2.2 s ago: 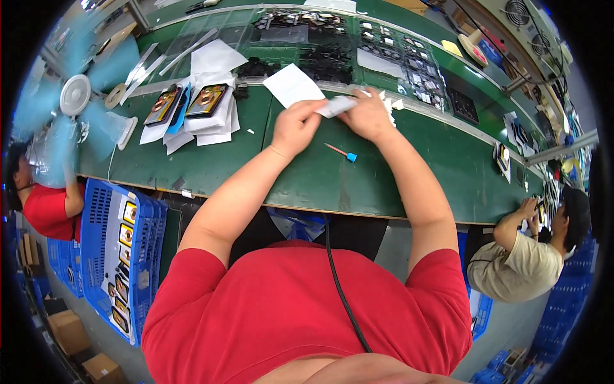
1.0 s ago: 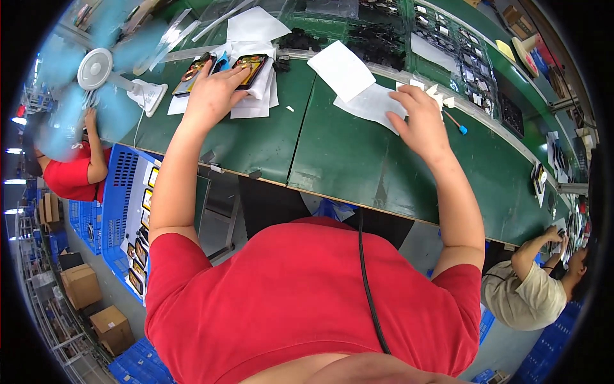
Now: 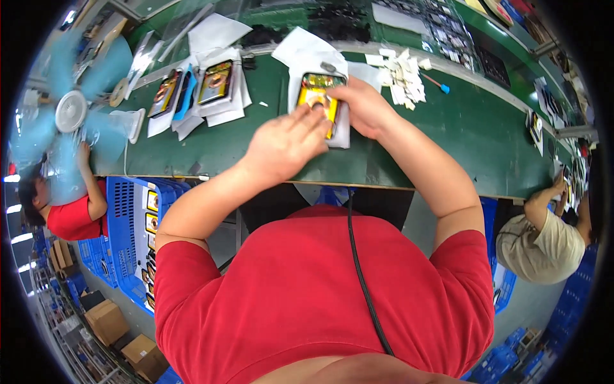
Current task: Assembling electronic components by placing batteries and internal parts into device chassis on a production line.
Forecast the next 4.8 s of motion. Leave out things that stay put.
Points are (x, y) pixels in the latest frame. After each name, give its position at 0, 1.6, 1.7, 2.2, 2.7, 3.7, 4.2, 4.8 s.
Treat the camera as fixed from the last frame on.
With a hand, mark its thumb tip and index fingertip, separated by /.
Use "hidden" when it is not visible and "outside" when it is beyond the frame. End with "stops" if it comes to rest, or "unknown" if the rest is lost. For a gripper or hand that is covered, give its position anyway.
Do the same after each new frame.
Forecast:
black phone chassis: (319, 102) (352, 137) (351, 135) (347, 142) (347, 143) (352, 141) stops
white protective sleeve: (326, 108) (344, 156) stops
yellow and silver battery with copper coil: (318, 108) (316, 127) (315, 125) (318, 139) (323, 152) hidden hidden hidden
left hand: (317, 148)/(325, 122) (303, 131)/(289, 113) (313, 137)/(306, 102) (326, 157)/(323, 119) (332, 130)/(332, 124) (343, 126)/(340, 120) (348, 127)/(343, 124) (349, 126)/(344, 123)
right hand: (325, 88)/(316, 80) (382, 138)/(379, 127) (377, 131)/(377, 118) (361, 134)/(351, 128) (359, 139)/(348, 130) (367, 137)/(364, 132) (374, 128)/(373, 122) (370, 130)/(371, 127)

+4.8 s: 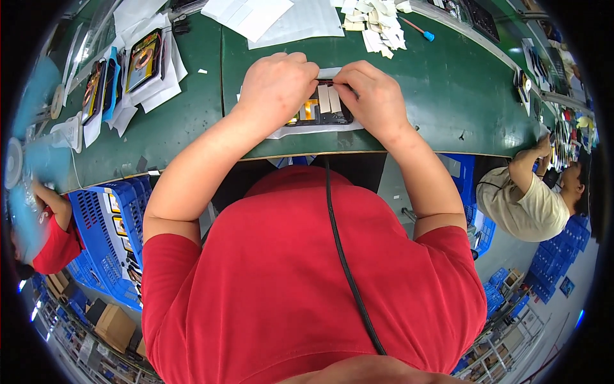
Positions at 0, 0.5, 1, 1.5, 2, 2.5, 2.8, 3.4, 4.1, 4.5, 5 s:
black phone chassis: (318, 103) (317, 106) (318, 104) (317, 103) (317, 103) (318, 104) (318, 104) (318, 103) (318, 102) (313, 100) (304, 100)
left hand: (312, 82)/(306, 79) (320, 81)/(316, 77) (318, 79)/(313, 78) (317, 80)/(313, 78) (316, 80)/(312, 80) (318, 79)/(315, 77) (319, 80)/(315, 78) (319, 80)/(314, 77) (318, 80)/(313, 78) (299, 88)/(297, 76) (287, 77)/(285, 74)
right hand: (339, 86)/(340, 83) (341, 93)/(336, 89) (339, 81)/(339, 78) (340, 82)/(342, 82) (338, 81)/(339, 76) (342, 83)/(341, 78) (342, 82)/(341, 78) (337, 84)/(339, 81) (337, 83)/(339, 79) (332, 82)/(338, 79) (327, 88)/(335, 86)

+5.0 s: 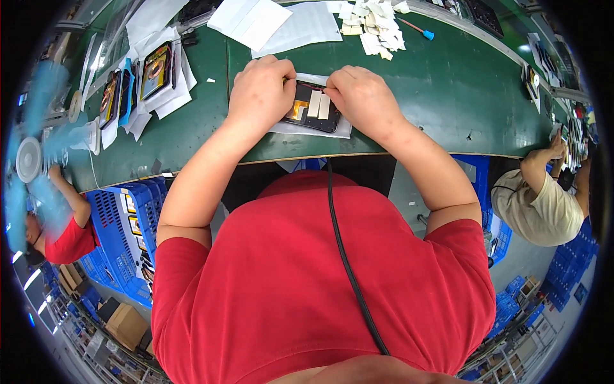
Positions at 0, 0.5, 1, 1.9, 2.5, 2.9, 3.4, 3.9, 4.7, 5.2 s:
black phone chassis: (307, 105) (308, 106) (305, 105) (301, 99) (307, 99) (304, 97) (305, 102) (312, 93) stops
white protective sleeve: (303, 130) (301, 130) (294, 73) (294, 73) (294, 73) (294, 73) (294, 73) (327, 120) (302, 65) (302, 65)
white adhesive backing strip: (314, 104) (314, 104) (314, 104) (304, 111) (297, 116) (296, 109) (294, 100) (355, 46) hidden hidden
left hand: (290, 83)/(288, 80) (287, 79)/(288, 75) (303, 144)/(307, 133) (303, 144)/(306, 131) (302, 141)/(306, 127) (304, 142)/(306, 128) (305, 144)/(306, 128) (308, 148)/(313, 125) stops
right hand: (329, 92)/(337, 90) (329, 90)/(336, 86) (327, 111)/(323, 105) (320, 119)/(322, 115) (329, 101)/(329, 100) (327, 113)/(329, 111) (328, 87)/(328, 83) (372, 58)/(373, 57) (339, 95)/(339, 92) (338, 107)/(340, 104)

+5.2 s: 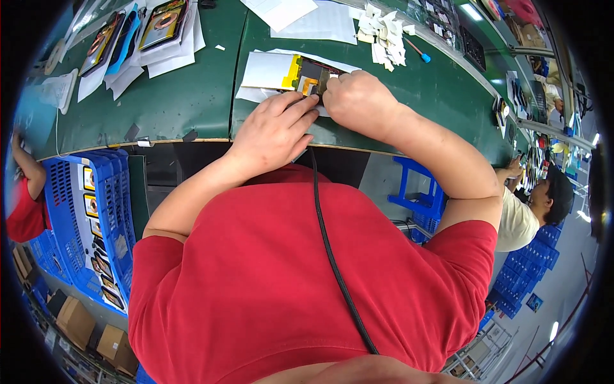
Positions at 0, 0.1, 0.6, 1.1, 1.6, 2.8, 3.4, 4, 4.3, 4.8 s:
black phone chassis: (319, 81) (319, 81) (318, 85) (291, 85) (286, 85) (308, 90) (315, 91) (324, 99) stops
white protective sleeve: (313, 57) (313, 57) (329, 113) (314, 97) (306, 76) (276, 84) (314, 118) (319, 123) stops
yellow and silver battery with copper coil: (270, 71) (270, 71) (270, 71) (270, 46) (268, 45) (271, 50) (324, 85) (332, 98) stops
white adhesive backing strip: hidden hidden (374, 54) (392, 55) hidden hidden hidden hidden hidden hidden
left hand: (304, 136)/(315, 112) (303, 136)/(315, 112) (304, 138)/(314, 113) (300, 122)/(301, 99) (294, 124)/(293, 113) (314, 129)/(315, 119) (291, 111)/(292, 80) (295, 120)/(295, 78) stops
right hand: (338, 103)/(340, 101) (338, 99)/(340, 97) (377, 52)/(377, 48) (394, 55)/(393, 48) (317, 121)/(316, 108) (268, 56)/(276, 20) (330, 106)/(329, 69) (344, 119)/(340, 80) stops

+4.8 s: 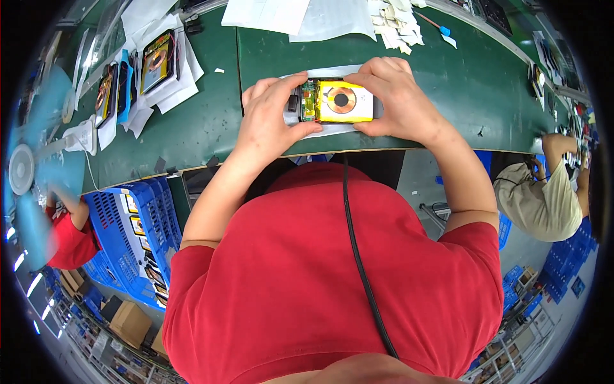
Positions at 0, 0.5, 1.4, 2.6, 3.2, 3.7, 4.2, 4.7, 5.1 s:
pointed pick tool with blue handle: (435, 24) (435, 24) (435, 24) (435, 24) (435, 24) (435, 24) (435, 24) (433, 18) (358, 49)
black phone chassis: (338, 101) (336, 103) (332, 102) (329, 106) (330, 103) (330, 102) (330, 101) (332, 92) (331, 118)
white protective sleeve: (337, 129) (337, 129) (337, 129) (337, 129) (337, 129) (337, 129) (337, 73) (307, 54) (372, 118)
yellow and silver battery with copper coil: (345, 102) (342, 103) (340, 103) (335, 105) (335, 102) (336, 101) (335, 102) (336, 98) (324, 115)
left hand: (314, 128)/(304, 79) (313, 129)/(305, 80) (312, 133)/(327, 103) (314, 134)/(327, 102) (307, 126)/(311, 103) (301, 118)/(306, 88) (310, 131)/(308, 76) (339, 136)/(357, 121) (310, 134)/(317, 112)
right hand: (364, 122)/(349, 80) (359, 123)/(345, 83) (358, 135)/(359, 99) (352, 134)/(339, 109) (347, 131)/(352, 116) (348, 129)/(351, 115) (392, 76)/(394, 62) (430, 21)/(429, 14) (365, 52)/(358, 46)

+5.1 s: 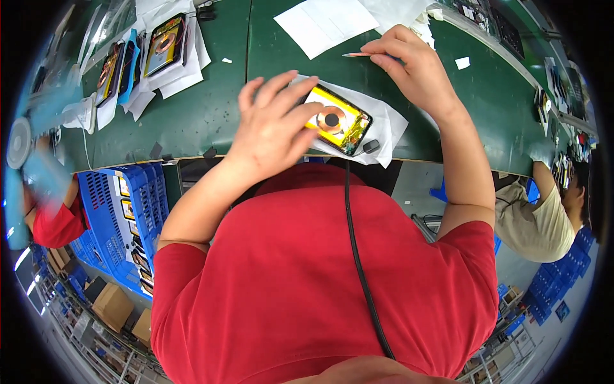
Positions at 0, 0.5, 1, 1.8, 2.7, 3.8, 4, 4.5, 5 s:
pointed pick tool with blue handle: (369, 54) (390, 93) (389, 100) (381, 100) (378, 101) (436, 82) (442, 89) stops
black phone chassis: (334, 120) (337, 119) (339, 116) (339, 115) (338, 115) (336, 119) (337, 123) (345, 125) (346, 127)
white protective sleeve: (376, 125) (377, 132) (376, 136) (375, 137) (375, 137) (356, 76) (353, 76) (350, 79) (359, 81)
yellow and silver battery with copper coil: (327, 117) (331, 117) (333, 115) (334, 115) (333, 114) (333, 125) (336, 130) (346, 131) (345, 134)
left hand: (311, 134)/(321, 113) (334, 149)/(335, 108) (343, 144)/(347, 104) (341, 145)/(351, 103) (342, 146)/(345, 105) (328, 157)/(325, 101) (328, 163)/(324, 110) (341, 161)/(332, 118) (344, 106)/(354, 94)
right hand: (377, 58)/(370, 51) (389, 101)/(382, 95) (391, 110)/(383, 98) (387, 100)/(384, 96) (377, 102)/(373, 99) (435, 84)/(439, 74) (400, 107)/(404, 94) (356, 140)/(362, 116) (355, 140)/(360, 118)

